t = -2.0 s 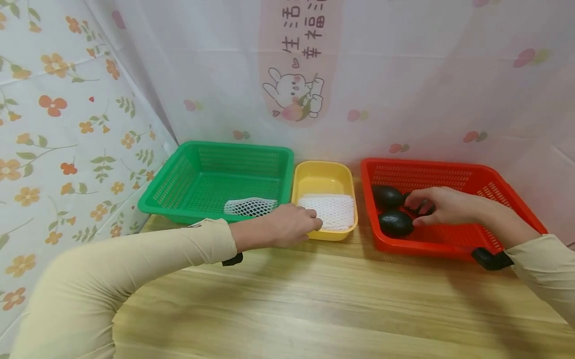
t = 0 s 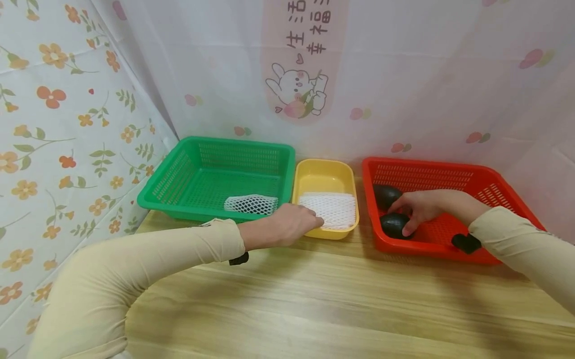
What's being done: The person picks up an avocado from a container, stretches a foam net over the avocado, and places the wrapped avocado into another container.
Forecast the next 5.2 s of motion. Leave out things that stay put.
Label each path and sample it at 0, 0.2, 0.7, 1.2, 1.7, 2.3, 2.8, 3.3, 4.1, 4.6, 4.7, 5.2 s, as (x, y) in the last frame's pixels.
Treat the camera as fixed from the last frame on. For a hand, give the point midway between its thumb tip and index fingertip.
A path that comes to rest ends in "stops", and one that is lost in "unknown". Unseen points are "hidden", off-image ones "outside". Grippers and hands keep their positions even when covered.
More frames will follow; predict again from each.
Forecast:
dark green avocado: (396, 225) (396, 226) (397, 225) (409, 213) (411, 205) (393, 212) (366, 239) (351, 253) (341, 270) stops
left hand: (312, 229) (313, 229) (313, 228) (313, 229) (311, 227) (312, 228) (312, 228) (312, 229) (311, 229) (314, 231) (315, 233) (326, 219)
right hand: (399, 225) (399, 226) (400, 225) (413, 217) (418, 209) (398, 219) (371, 245) (355, 258) (346, 273) stops

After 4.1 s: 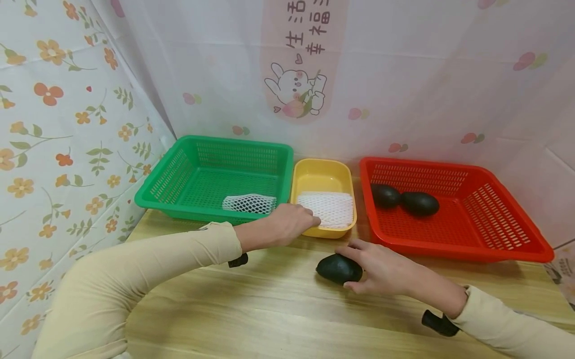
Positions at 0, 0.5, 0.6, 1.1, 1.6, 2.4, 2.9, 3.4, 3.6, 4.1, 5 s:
white foam net sleeve: (326, 207) (326, 207) (326, 207) (326, 207) (326, 207) (326, 207) (338, 209) (337, 203) (337, 201) (334, 212) (320, 229)
left hand: (310, 228) (312, 230) (313, 231) (324, 218) (327, 212) (330, 212) (328, 207) (324, 197) (324, 194) (316, 206) (298, 224)

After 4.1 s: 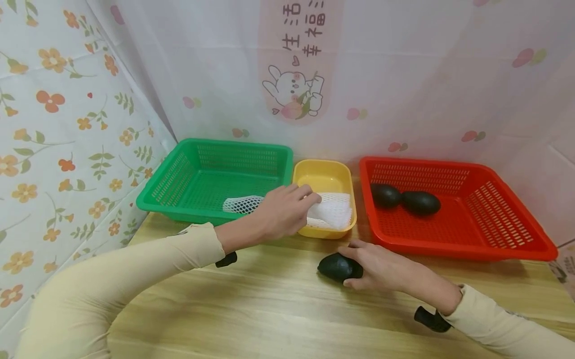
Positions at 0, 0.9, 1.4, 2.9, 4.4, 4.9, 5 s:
white foam net sleeve: (328, 212) (313, 230) (302, 256) (302, 272) stops
left hand: (315, 207) (297, 225) (291, 247) (313, 265) stops

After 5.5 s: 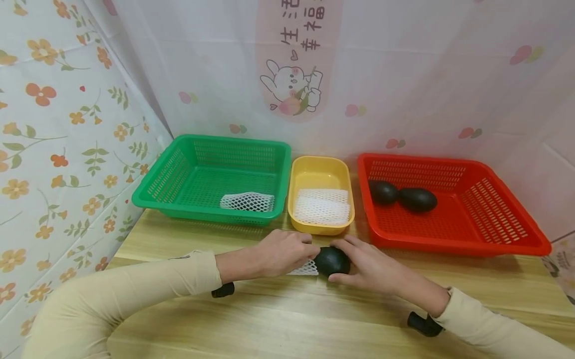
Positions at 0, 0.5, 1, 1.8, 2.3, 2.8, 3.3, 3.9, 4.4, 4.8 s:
white foam net sleeve: (302, 268) (306, 265) (307, 265) (310, 265) (311, 266) (312, 267) (313, 266) (314, 268) stops
left hand: (314, 262) (319, 261) (319, 261) (320, 260) (322, 260) (322, 262) (324, 261) (328, 262) stops

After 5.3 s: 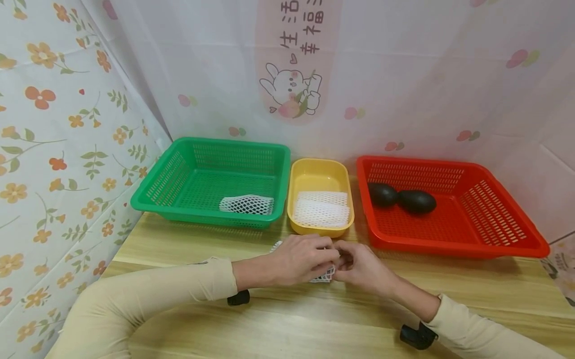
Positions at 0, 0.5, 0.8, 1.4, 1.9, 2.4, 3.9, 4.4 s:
dark green avocado: (319, 267) (318, 267) (318, 267) (318, 265) (313, 260) (310, 261) (308, 264) (316, 258)
white foam net sleeve: (318, 272) (317, 272) (318, 272) (318, 269) (314, 261) (311, 261) (309, 265) (317, 259)
left hand: (336, 267) (334, 267) (335, 268) (336, 269) (330, 260) (323, 260) (320, 268) (328, 262)

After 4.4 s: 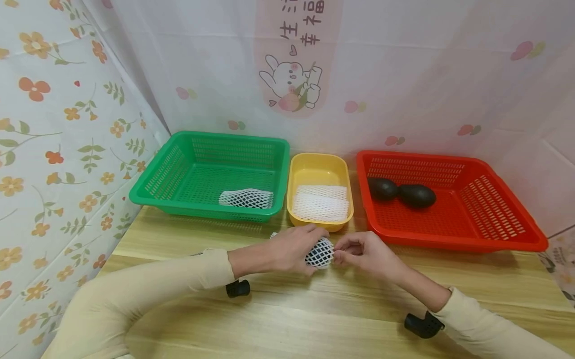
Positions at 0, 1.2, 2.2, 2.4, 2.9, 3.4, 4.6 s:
dark green avocado: (315, 252) (319, 260) (316, 265) (317, 265) (316, 264) (312, 263) (303, 235)
white foam net sleeve: (316, 253) (319, 261) (320, 266) (320, 266) (319, 265) (315, 264) (306, 237)
left hand: (327, 256) (328, 258) (327, 265) (327, 265) (325, 267) (322, 265) (311, 238)
right hand: (339, 257) (342, 264) (348, 270) (348, 270) (349, 269) (350, 268) (368, 229)

